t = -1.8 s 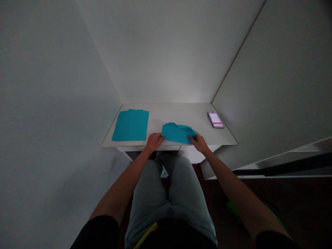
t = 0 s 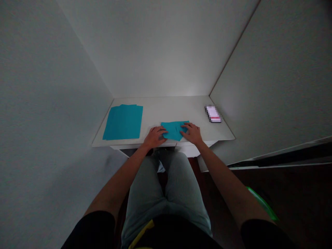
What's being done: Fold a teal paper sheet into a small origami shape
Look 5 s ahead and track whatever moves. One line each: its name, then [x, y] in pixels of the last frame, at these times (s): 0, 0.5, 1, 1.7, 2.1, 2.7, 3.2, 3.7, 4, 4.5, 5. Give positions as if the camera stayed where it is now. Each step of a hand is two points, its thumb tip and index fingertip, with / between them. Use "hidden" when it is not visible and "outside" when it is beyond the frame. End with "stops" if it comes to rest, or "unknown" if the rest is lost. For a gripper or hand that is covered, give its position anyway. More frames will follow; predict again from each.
teal paper sheet: [175, 130] [176, 128] [175, 136] [171, 132] [171, 130] [170, 133] [170, 131] [168, 137] [172, 129] [172, 138] [173, 140]
left hand: [166, 138]/[168, 132] [176, 133]/[174, 130] [169, 134]/[174, 134] [163, 141]/[165, 136] [164, 141]/[164, 136] [159, 131]/[159, 132] [161, 135]/[165, 131] [157, 143]/[160, 140] [159, 125]/[157, 121] [161, 139]/[163, 134] [159, 142]/[163, 138]
right hand: [181, 131]/[181, 126] [179, 130]/[181, 128] [180, 132]/[177, 128] [177, 141]/[178, 128] [177, 139]/[178, 128] [181, 130]/[181, 127] [183, 131]/[178, 130] [179, 142]/[177, 140] [184, 123]/[183, 124] [182, 136]/[177, 133] [186, 140]/[181, 137]

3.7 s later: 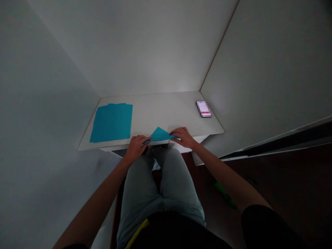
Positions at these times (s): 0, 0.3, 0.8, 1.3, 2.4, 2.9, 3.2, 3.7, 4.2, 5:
teal paper sheet: [160, 135] [163, 126] [164, 135] [165, 138] [166, 135] [165, 139] [164, 137] [162, 122] stops
left hand: [149, 142]/[152, 138] [149, 123]/[148, 119] [152, 137]/[155, 132] [151, 141]/[155, 136] [154, 136]/[150, 131] [154, 140]/[155, 136] [153, 139]/[153, 138] [154, 129]/[152, 126] [153, 127]/[151, 126] [151, 125]/[151, 126]
right hand: [171, 139]/[169, 137] [175, 120]/[174, 121] [174, 132]/[169, 130] [178, 136]/[172, 134] [176, 132]/[175, 122] [176, 138]/[174, 133] [176, 136]/[175, 135] [173, 125]/[172, 123] [172, 126]/[172, 122] [171, 126]/[172, 122]

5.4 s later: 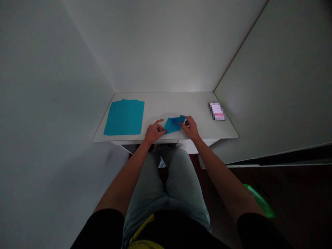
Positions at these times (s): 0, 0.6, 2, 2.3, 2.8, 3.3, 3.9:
teal paper sheet: [174, 124] [168, 126] [174, 130] [177, 128] [176, 125] [175, 128] [172, 121]
left hand: [166, 131]/[164, 120] [166, 128]/[164, 123] [169, 129]/[170, 125] [169, 125]/[170, 124] [170, 127]/[170, 123] [166, 126]/[169, 124] [170, 128]/[168, 121]
right hand: [180, 122]/[179, 115] [174, 131]/[170, 126] [182, 129]/[181, 127] [184, 122]/[184, 122] [183, 122]/[183, 120] [183, 124]/[182, 123] [179, 125]/[182, 123]

